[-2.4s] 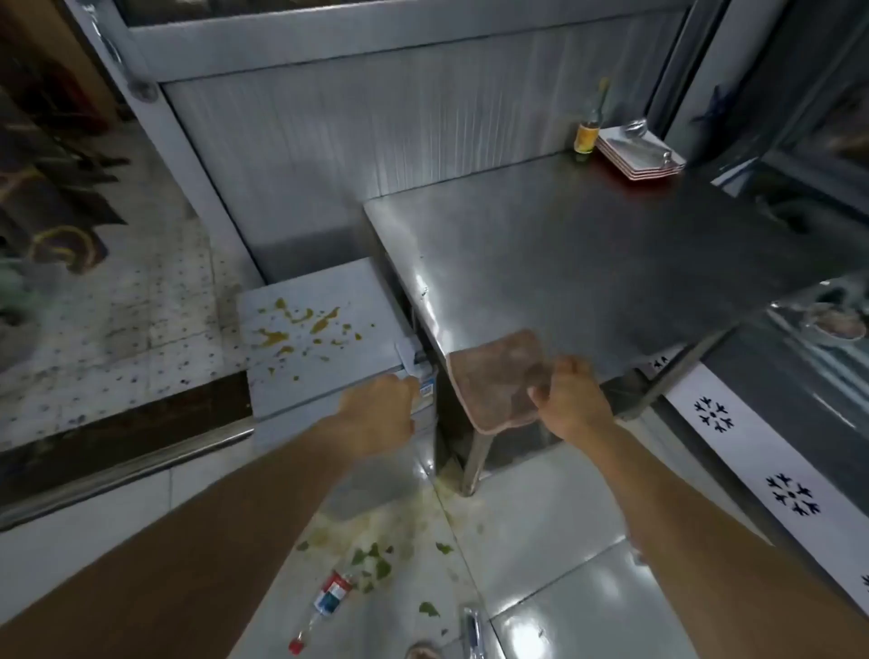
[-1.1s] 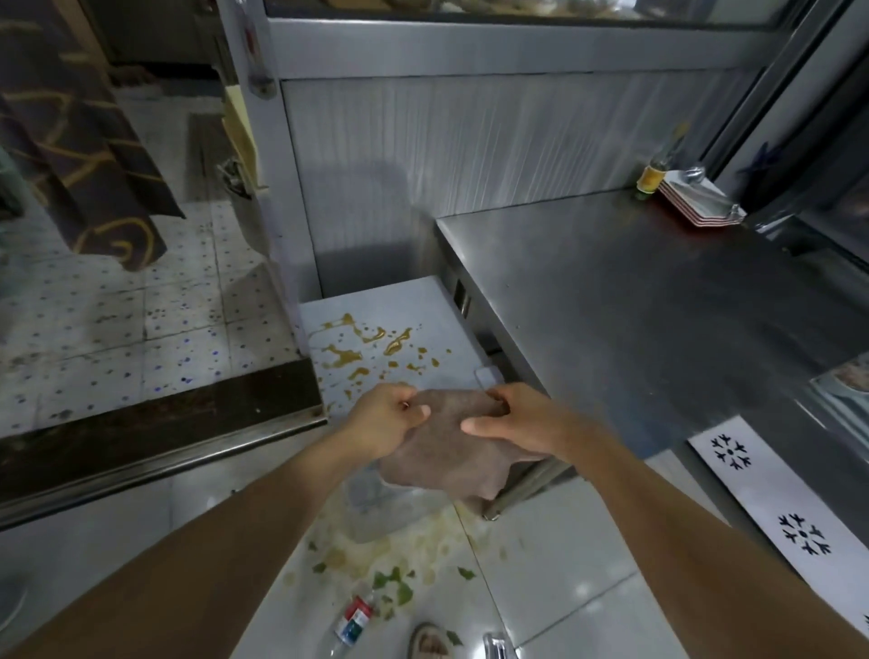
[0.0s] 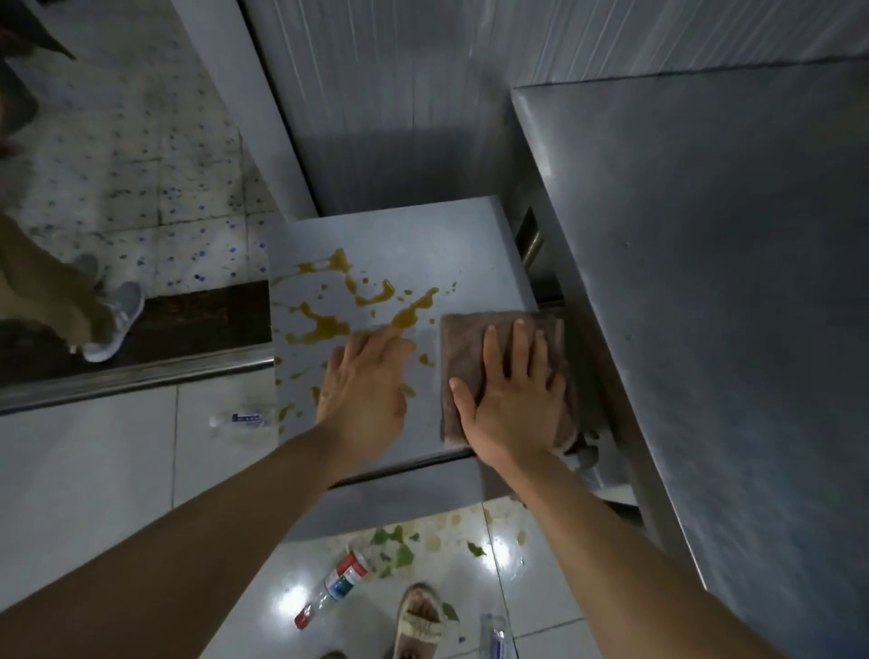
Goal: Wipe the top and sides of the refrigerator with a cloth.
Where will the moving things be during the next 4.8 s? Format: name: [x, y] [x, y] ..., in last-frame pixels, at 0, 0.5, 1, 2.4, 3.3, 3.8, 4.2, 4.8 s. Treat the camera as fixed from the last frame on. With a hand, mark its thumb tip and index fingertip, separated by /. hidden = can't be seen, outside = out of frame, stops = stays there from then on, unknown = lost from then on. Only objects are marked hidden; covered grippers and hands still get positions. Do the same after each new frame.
brown cloth: [502, 376] [497, 324] [477, 237] [383, 244] [404, 279] [409, 363] [472, 356] [334, 386]
left hand: [391, 387]/[407, 337] [393, 288]/[402, 248] [377, 244]/[386, 225] [235, 259]/[250, 238] [270, 285]/[292, 257] [328, 306]/[357, 287] [316, 314]/[341, 297] [269, 325]/[297, 293]
right hand: [456, 374]/[493, 331] [450, 320]/[495, 279] [438, 229]/[470, 192] [346, 237]/[363, 201] [372, 278]/[392, 233] [372, 366]/[395, 315] [430, 359]/[460, 306] [282, 385]/[307, 329]

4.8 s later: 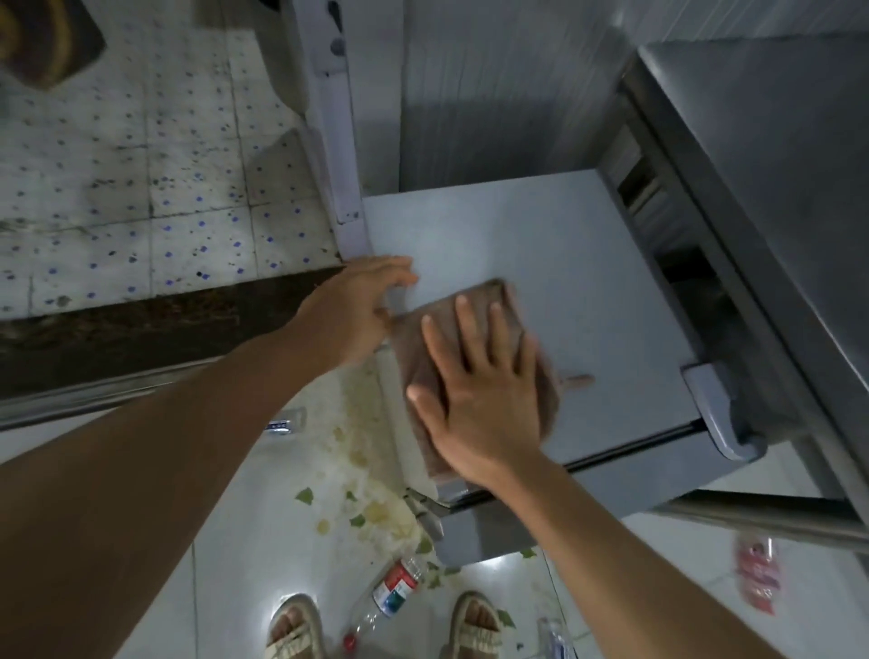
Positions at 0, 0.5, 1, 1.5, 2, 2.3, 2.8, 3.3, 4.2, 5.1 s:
brown cloth: [472, 380] [427, 293] [498, 425] [651, 444] [686, 396] [706, 442] [691, 454] [689, 416] [477, 486] [613, 493]
left hand: [381, 313]/[410, 275] [323, 316]/[346, 276] [423, 337]/[461, 299] [501, 363]/[525, 321] [554, 353]/[580, 317] [557, 355]/[577, 315] [555, 434]/[580, 379] [461, 466]/[477, 414] [367, 497]/[379, 432] [450, 524]/[477, 467]
right hand: [413, 382]/[430, 316] [379, 315]/[382, 240] [448, 419]/[478, 357] [614, 426]/[646, 375] [657, 366]/[687, 331] [692, 438]/[697, 395] [665, 459]/[678, 408] [663, 404]/[673, 349] [437, 483]/[447, 409] [601, 512]/[613, 451]

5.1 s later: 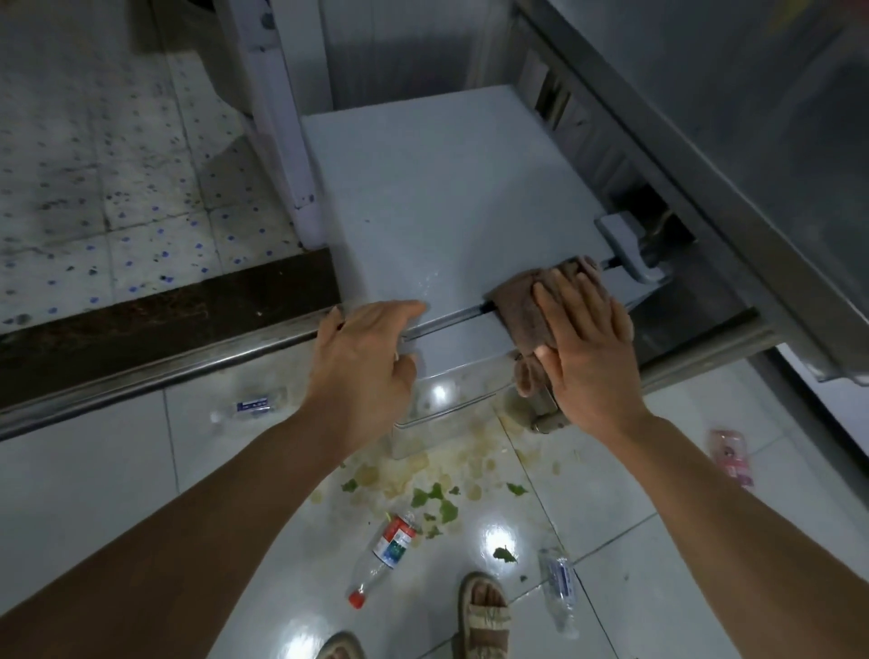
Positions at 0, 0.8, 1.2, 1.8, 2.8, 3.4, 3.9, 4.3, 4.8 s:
brown cloth: [550, 323] [616, 290] [587, 229] [579, 213] [502, 119] [392, 134] [374, 189] [540, 186] [503, 279]
left hand: [405, 349]/[422, 295] [497, 272]/[511, 225] [484, 246]/[500, 203] [422, 165]/[422, 131] [423, 151]/[417, 119] [318, 171]/[316, 139] [301, 177]/[305, 140] [352, 224]/[369, 184] [372, 263]/[385, 217]
right hand: [541, 338]/[546, 291] [597, 309]/[602, 263] [559, 209]/[568, 168] [541, 202]/[551, 157] [476, 106]/[479, 77] [350, 128]/[349, 103] [326, 208]/[315, 156] [494, 181]/[520, 142] [462, 291]/[465, 233]

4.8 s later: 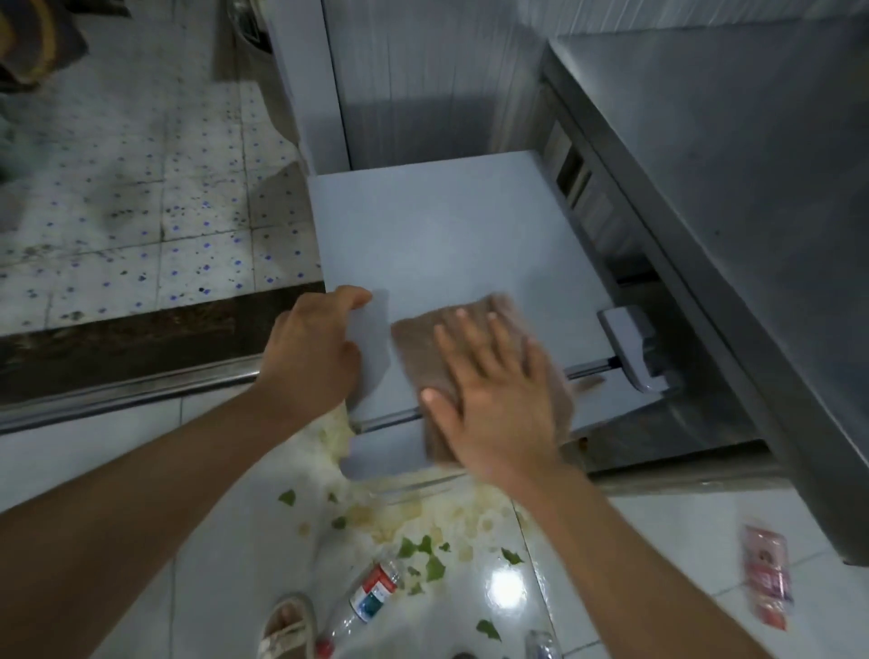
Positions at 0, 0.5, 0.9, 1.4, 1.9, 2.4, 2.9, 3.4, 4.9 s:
brown cloth: [478, 374] [575, 383] [417, 444] [570, 414] [572, 413] [574, 424] [637, 405] [612, 435] [411, 471]
left hand: [343, 341]/[365, 293] [394, 438]/[393, 378] [340, 492]/[306, 393] [416, 515]/[408, 437] [430, 472]/[418, 433] [436, 467]/[421, 442] [440, 479]/[447, 445] [425, 488]/[416, 455] [350, 519]/[331, 515]
right hand: [429, 384]/[445, 318] [527, 392]/[542, 327] [377, 474]/[374, 406] [550, 438]/[546, 375] [555, 422]/[565, 377] [561, 427]/[574, 385] [622, 401]/[677, 382] [577, 435]/[625, 409] [383, 482]/[358, 479]

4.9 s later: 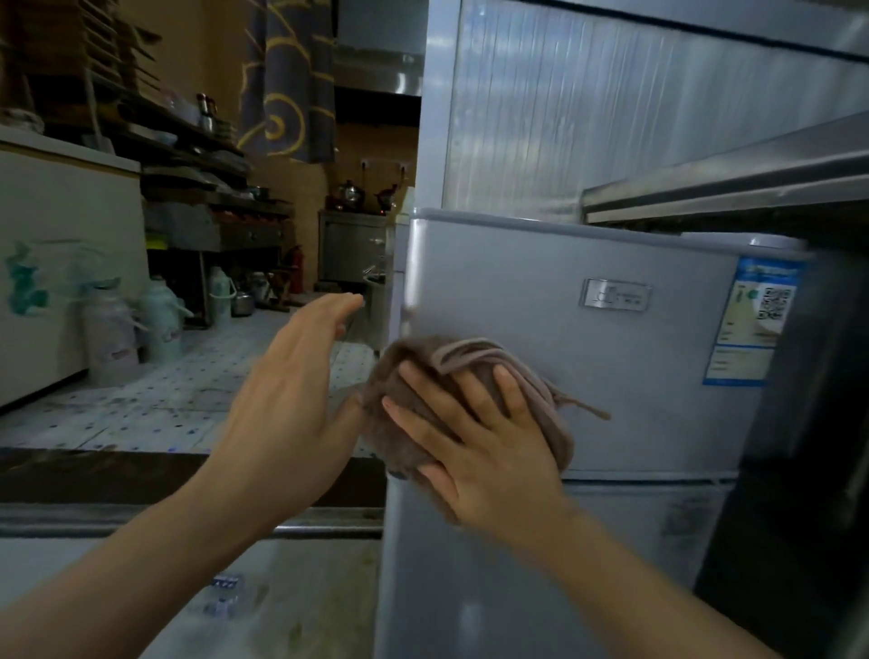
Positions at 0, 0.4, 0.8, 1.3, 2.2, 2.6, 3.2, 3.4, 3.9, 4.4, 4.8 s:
brown cloth: [464, 414] [694, 380] [680, 377] [707, 474] [524, 434] [461, 286] [463, 467] [605, 491] [598, 490] [698, 513] [686, 528]
left hand: [373, 389]/[369, 288] [444, 386]/[411, 308] [434, 396]/[398, 330] [434, 459]/[396, 416] [421, 461]/[406, 430] [347, 486]/[354, 418] [339, 518]/[359, 458] [380, 502]/[389, 452] [417, 453]/[396, 440] [413, 493]/[383, 464] [403, 523]/[391, 531]
right hand: [416, 453]/[391, 387] [640, 389]/[688, 319] [625, 375]/[687, 311] [680, 469]/[744, 429] [463, 445]/[488, 372] [397, 322]/[397, 274] [439, 490]/[407, 446] [568, 508]/[547, 460] [564, 498]/[543, 467] [683, 516]/[714, 479] [651, 528]/[709, 489]

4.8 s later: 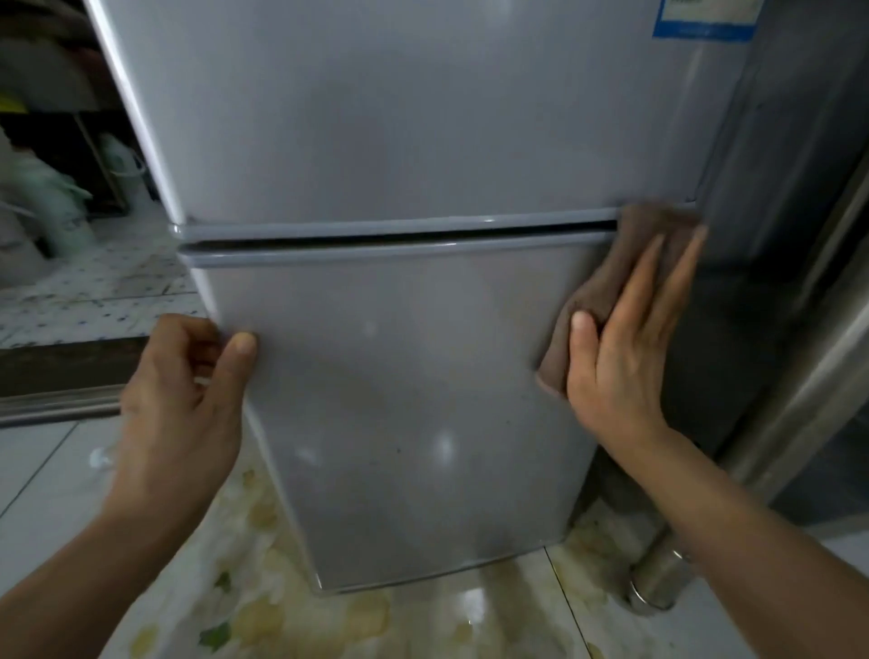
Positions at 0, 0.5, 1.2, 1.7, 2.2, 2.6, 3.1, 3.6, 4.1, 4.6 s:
brown cloth: [618, 292] [452, 381] [298, 276] [348, 464] [389, 373] [456, 438] [508, 449] [592, 377] [588, 389] [501, 495]
left hand: [240, 330]/[228, 343] [234, 349]/[233, 340] [210, 443]/[213, 373] [181, 498]/[184, 428] [291, 446]/[273, 415] [294, 440]/[261, 436] [292, 442]/[262, 436] [300, 451]/[275, 451] [296, 468]/[275, 449] [300, 468]/[280, 471]
right hand: [575, 301]/[651, 238] [405, 403]/[375, 350] [250, 319]/[204, 252] [346, 494]/[303, 481] [366, 409]/[317, 375] [456, 440]/[400, 429] [484, 474]/[471, 427] [571, 375]/[634, 358] [560, 386]/[625, 358] [487, 514]/[439, 505]

